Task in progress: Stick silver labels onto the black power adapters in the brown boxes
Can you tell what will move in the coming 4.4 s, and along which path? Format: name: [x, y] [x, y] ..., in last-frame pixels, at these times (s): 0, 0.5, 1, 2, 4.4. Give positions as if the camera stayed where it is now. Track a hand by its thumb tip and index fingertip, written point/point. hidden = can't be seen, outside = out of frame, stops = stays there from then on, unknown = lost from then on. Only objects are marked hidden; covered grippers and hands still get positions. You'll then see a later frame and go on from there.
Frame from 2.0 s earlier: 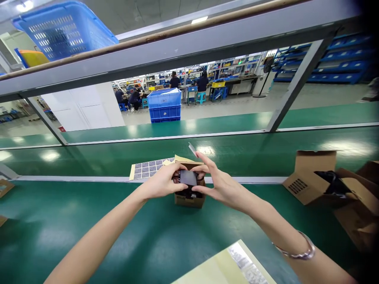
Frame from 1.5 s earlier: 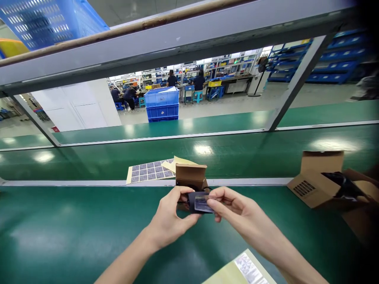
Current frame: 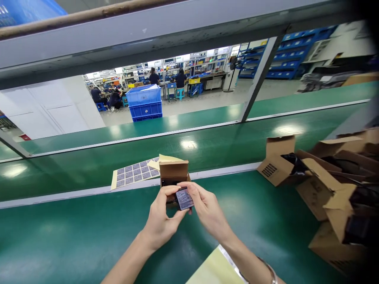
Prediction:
brown cardboard box: [174, 177] [140, 193] [29, 237] stops
brown cardboard box: [278, 163] [285, 152] [220, 174] [141, 194] [141, 194]
black power adapter: [184, 198] [137, 192] hidden hidden outside
yellow label backing sheet: [214, 270] [214, 270] [214, 270] outside [195, 277]
silver label: [185, 199] [136, 192] hidden hidden outside
silver label: hidden [229, 248] [229, 248] [244, 280] [210, 198]
left hand: [183, 207]/[180, 190] [127, 196]/[138, 184] [99, 228]/[102, 208] outside/[244, 272] [160, 205]/[159, 201]
right hand: [186, 185]/[175, 186] [258, 154]/[269, 147] [198, 172]/[202, 165] [247, 272]/[244, 260] [219, 220]/[215, 196]

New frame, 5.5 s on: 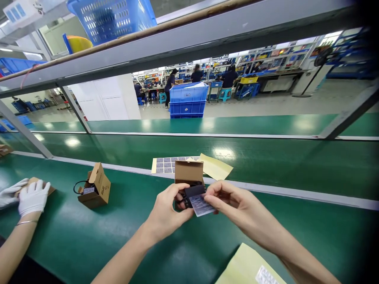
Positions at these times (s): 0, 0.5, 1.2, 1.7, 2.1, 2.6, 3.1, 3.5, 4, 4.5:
brown cardboard box: [189, 177] [189, 177] [189, 177] [183, 186] [121, 181] [96, 183] stops
brown cardboard box: hidden hidden [317, 222] [317, 222] [287, 209] [202, 200] stops
black power adapter: [196, 199] [195, 197] [197, 198] [184, 191] [115, 182] [93, 184] stops
yellow label backing sheet: [249, 268] [249, 268] [249, 268] [249, 268] [249, 268] outside outside outside [255, 283] [255, 283]
silver label: [201, 205] [196, 198] [198, 198] [184, 191] [114, 181] [92, 182] stops
silver label: hidden hidden hidden [269, 283] [269, 283] [269, 283] outside outside [323, 232] [214, 162]
left hand: [192, 210]/[192, 189] [194, 210]/[192, 191] [196, 210]/[196, 189] [179, 196]/[180, 187] [113, 182]/[121, 172] outside/[249, 267] outside/[255, 268] [284, 283]/[257, 276] [262, 263]/[249, 251] [202, 191]/[209, 188]
right hand: [207, 192]/[210, 200] [201, 191]/[204, 198] [199, 188]/[194, 193] [243, 208]/[243, 188] [272, 206]/[272, 218] [301, 265]/[300, 267] outside outside [358, 280]/[359, 259] [217, 195]/[218, 171]

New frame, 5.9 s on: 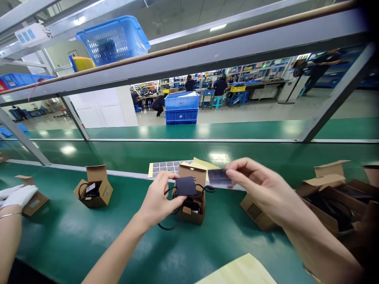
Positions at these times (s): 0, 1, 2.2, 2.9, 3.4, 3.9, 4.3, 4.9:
brown cardboard box: [192, 200] [192, 200] [154, 189] [109, 185] stops
black power adapter: [185, 186] [197, 199] [153, 190] [106, 186] stops
yellow label backing sheet: [240, 272] [240, 272] [240, 272] outside outside outside outside outside
silver label: [220, 177] [199, 200] [153, 189] [106, 185] stops
silver label: hidden hidden hidden outside outside outside outside [215, 221]
left hand: [182, 196]/[181, 180] [198, 213]/[193, 192] [148, 194]/[155, 187] outside/[242, 257] outside/[244, 258] outside/[259, 273] outside [241, 276]/[237, 267]
right hand: [228, 169]/[228, 173] [205, 194]/[206, 200] [226, 206]/[224, 193] [249, 222]/[239, 219] outside outside outside unknown

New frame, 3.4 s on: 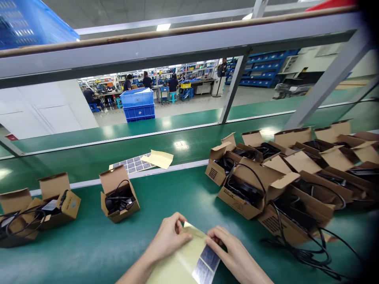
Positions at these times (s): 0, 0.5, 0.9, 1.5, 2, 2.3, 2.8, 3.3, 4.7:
brown cardboard box: [119, 196] [119, 196] [119, 196] [119, 196] [119, 196] [97, 197] [105, 202] [110, 186] [110, 186]
black power adapter: [119, 200] [119, 200] [119, 200] [119, 200] [119, 200] [119, 200] [119, 200] [118, 204] [74, 192]
yellow label backing sheet: [185, 259] [172, 253] [170, 260] [166, 253] [165, 233] stops
silver label: [203, 273] [196, 271] [196, 274] [154, 202] [134, 168] [125, 152] [112, 163] [129, 170] [114, 149]
silver label: [210, 256] [199, 246] [196, 241] [192, 234] hidden hidden hidden hidden hidden
left hand: [191, 239]/[187, 220] [181, 241]/[187, 227] [179, 245]/[185, 236] [175, 235]/[178, 229] [133, 189]/[129, 189] [106, 171]/[111, 175] [99, 176]/[110, 186] [127, 192]/[130, 195] [99, 190]/[110, 174]
right hand: [206, 236]/[210, 248] [194, 251]/[192, 246] [195, 253]/[192, 259] unknown

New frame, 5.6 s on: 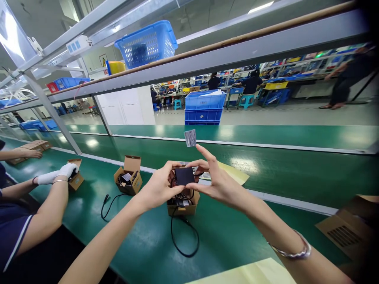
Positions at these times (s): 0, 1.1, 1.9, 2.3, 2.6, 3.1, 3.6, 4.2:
brown cardboard box: [183, 202] [183, 202] [183, 202] [183, 202] [183, 202] [175, 192] [127, 172] [127, 172]
black power adapter: [184, 176] [191, 191] [194, 192] [191, 193] [192, 193] [170, 192] hidden hidden
yellow label backing sheet: [249, 274] [249, 274] [249, 274] [249, 274] [249, 274] [249, 274] [249, 274] outside
silver label: [190, 138] [193, 191] [195, 193] [192, 193] [192, 193] [169, 192] hidden hidden
left hand: [185, 186]/[186, 167] [193, 203]/[188, 183] [193, 204]/[190, 184] [187, 203]/[186, 185] [190, 201]/[186, 182] [162, 196]/[167, 190] [183, 213]/[184, 200] outside
right hand: [189, 183]/[194, 146] [200, 185]/[201, 189] [195, 185]/[201, 181] [191, 191]/[187, 182] [200, 184]/[190, 189] [270, 210]/[256, 213] outside outside

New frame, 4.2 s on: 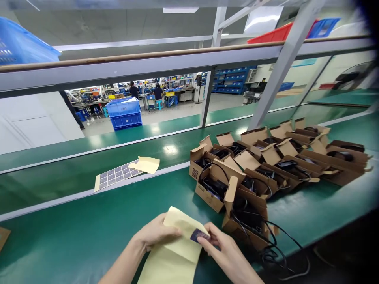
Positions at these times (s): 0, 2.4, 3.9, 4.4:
brown cardboard box: [213, 188] [215, 182] [125, 224] [125, 224]
black power adapter: [214, 186] [214, 186] [136, 224] [139, 174]
yellow label backing sheet: [175, 248] [69, 182] stops
silver label: [200, 237] [304, 175] [139, 168] [128, 144]
left hand: [185, 234]/[186, 226] [221, 198]/[210, 192] [129, 221]/[136, 230] [76, 183]/[78, 185]
right hand: [200, 233]/[201, 236] [305, 197]/[314, 179] [137, 232]/[142, 182] [130, 183]/[135, 145]

